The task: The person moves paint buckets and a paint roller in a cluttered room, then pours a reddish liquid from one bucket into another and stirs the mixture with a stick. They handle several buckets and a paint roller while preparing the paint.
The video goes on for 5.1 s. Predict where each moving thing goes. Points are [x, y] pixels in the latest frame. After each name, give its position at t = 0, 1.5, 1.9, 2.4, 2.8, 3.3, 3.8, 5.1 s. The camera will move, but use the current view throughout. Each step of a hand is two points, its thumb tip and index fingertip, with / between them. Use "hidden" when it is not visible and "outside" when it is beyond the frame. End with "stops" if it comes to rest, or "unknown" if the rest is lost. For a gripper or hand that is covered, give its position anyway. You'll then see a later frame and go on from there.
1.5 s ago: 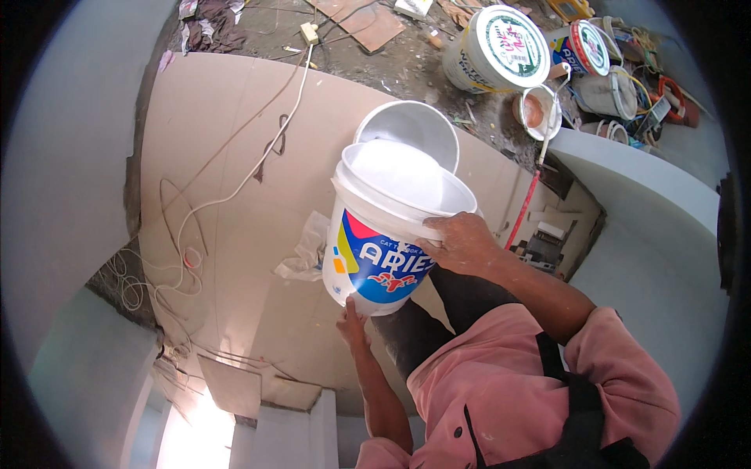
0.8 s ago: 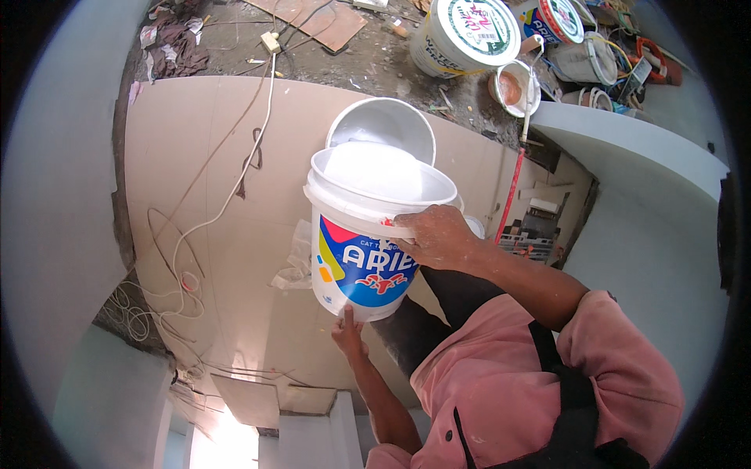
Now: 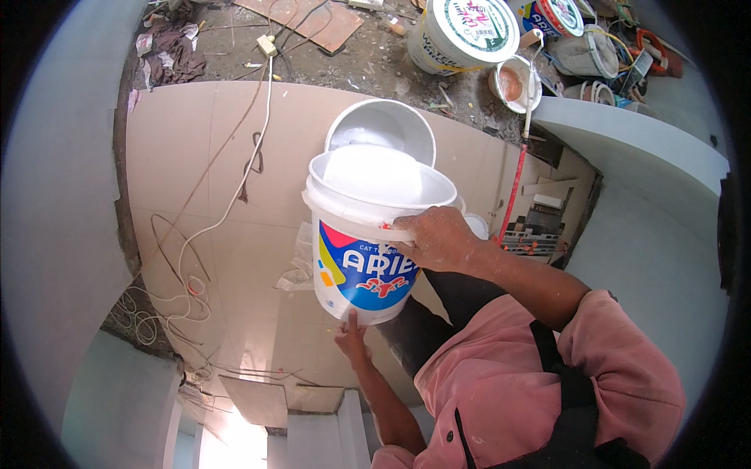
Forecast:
white Aries paint bucket with blue label: [375, 234] [366, 241] [369, 248] [371, 245] [372, 242] [368, 243] [365, 246] [364, 248]
left hand: [352, 311]/[349, 314] [344, 312]/[343, 313] [344, 316]/[341, 314] [344, 318]/[340, 314] [344, 318]/[340, 317] stops
right hand: [401, 246]/[400, 229] [404, 225]/[390, 195] [349, 185]/[330, 157] [362, 180]/[351, 153] [382, 176]/[377, 152] [431, 170]/[415, 158] [453, 177]/[429, 158] [444, 160]/[428, 142]

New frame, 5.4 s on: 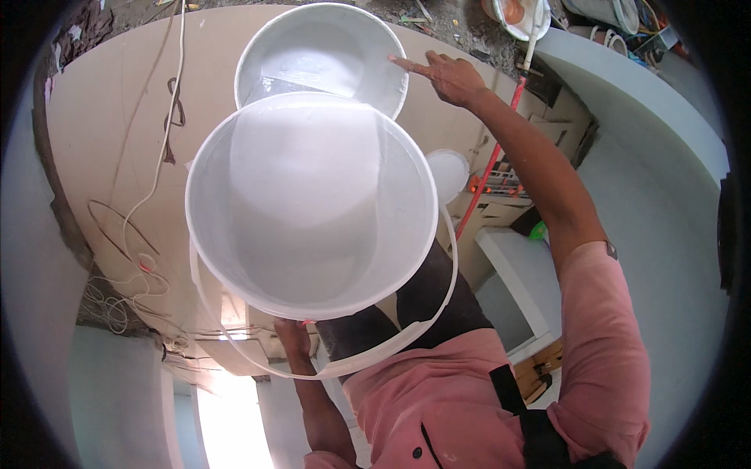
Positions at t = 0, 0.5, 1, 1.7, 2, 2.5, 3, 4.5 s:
white Aries paint bucket with blue label: [311, 209] [316, 205] [316, 204] [311, 208] [308, 207] [305, 208] [318, 197] [382, 288]
left hand: [290, 307]/[288, 299] [290, 305]/[287, 296] [292, 304]/[287, 296] [290, 308]/[290, 300] [293, 306]/[292, 298] [290, 306]/[289, 297] [294, 301]/[294, 295] [247, 259]/[246, 251]
right hand: [431, 78]/[398, 59] [381, 133]/[369, 95] [422, 87]/[395, 64] [434, 66]/[398, 52] [459, 89]/[431, 63] [425, 127]/[406, 94] [453, 226]/[448, 172] [416, 388]/[425, 354]

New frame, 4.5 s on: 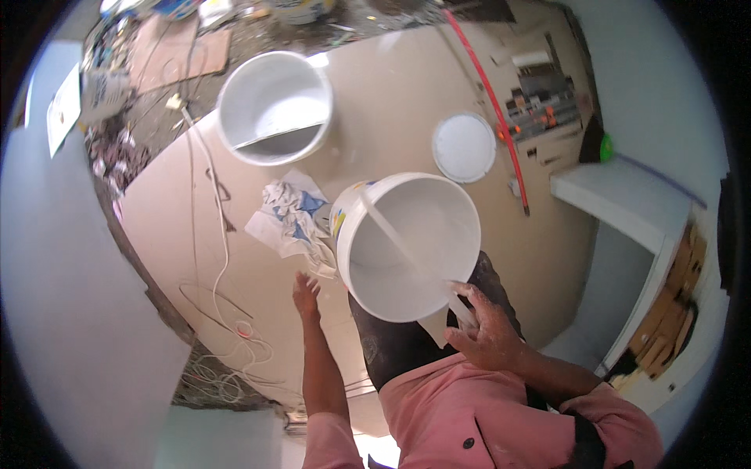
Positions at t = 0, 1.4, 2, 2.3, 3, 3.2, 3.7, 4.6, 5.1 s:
white Aries paint bucket with blue label: [405, 244] [516, 252] [509, 244] [508, 245] [506, 236] stops
white bucket lid with green label: [464, 148] [464, 148] [464, 148] [464, 148] [464, 148] [452, 147] [474, 147] [580, 262] [540, 249]
left hand: [296, 275]/[303, 275] [361, 283]/[350, 284] [347, 298]/[338, 298] [338, 300]/[328, 302] [315, 353]/[309, 359] [323, 352]/[320, 357] [319, 325]/[311, 329] [327, 296]/[319, 298] [331, 299]/[322, 300]
right hand: [450, 332]/[453, 285] [557, 279]/[553, 283] [547, 271]/[544, 273] [542, 266]/[543, 277] [460, 185]/[470, 190] [456, 182]/[466, 188] [460, 183]/[461, 191] [545, 286]/[565, 282] [495, 252]/[512, 245]

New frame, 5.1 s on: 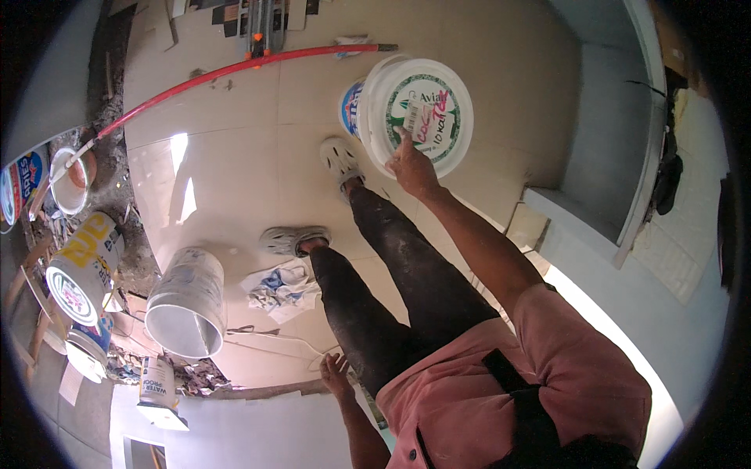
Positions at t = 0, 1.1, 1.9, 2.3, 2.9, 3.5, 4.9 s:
left hand: [327, 358]/[330, 354] [378, 349]/[377, 344] [356, 389]/[357, 383] [335, 413]/[335, 409] [275, 434]/[276, 432] [204, 434]/[208, 431] [134, 411]/[138, 409]
right hand: [393, 166]/[402, 130] [387, 113]/[383, 87] [232, 321]/[213, 312] [190, 367]/[175, 361] [191, 369]/[178, 361] [220, 398]/[220, 391] [135, 369]/[142, 369]

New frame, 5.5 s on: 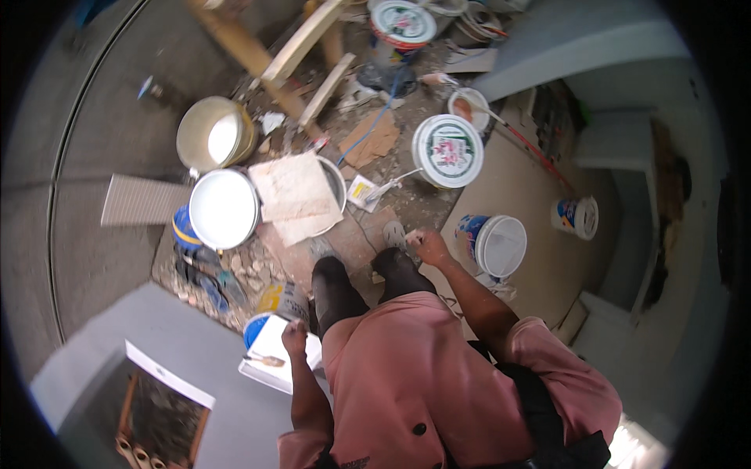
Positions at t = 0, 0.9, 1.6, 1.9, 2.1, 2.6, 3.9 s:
large white bucket with a board inside: [493, 244] [493, 244] [493, 244] [493, 244] [493, 244] [486, 252] [479, 254]
left hand: [301, 323]/[303, 327] [297, 296]/[296, 301] [285, 282]/[283, 282] [316, 271]/[312, 275] [344, 282]/[338, 288] [377, 274]/[368, 280] [397, 271]/[388, 276]
right hand: [413, 240]/[414, 239] [441, 266]/[444, 265] [455, 292]/[452, 292] [473, 286]/[469, 289] [500, 272]/[498, 276] [495, 265]/[497, 268] [483, 257]/[484, 253]

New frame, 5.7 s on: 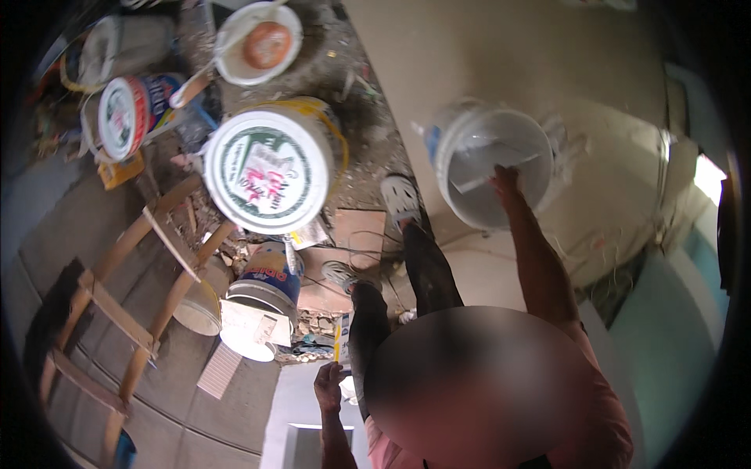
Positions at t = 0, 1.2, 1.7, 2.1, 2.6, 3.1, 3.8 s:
large white bucket with a board inside: [489, 164] [484, 158] [467, 154] stops
paint roller on a red extension pole: [241, 33] [241, 33] [241, 33] [249, 5] [231, 28] [145, 158] [160, 143]
left hand: [336, 366]/[337, 364] [319, 318]/[316, 313] [275, 221]/[246, 202] [293, 188]/[267, 172] [287, 184]/[267, 170] [298, 193]/[277, 182] [281, 196]/[295, 191]
right hand: [489, 184]/[492, 170] [508, 196]/[510, 177] [334, 88]/[336, 70] [275, 11]/[260, 3] [260, 21]/[249, 17] [278, 129]/[257, 127] [296, 146]/[276, 139]

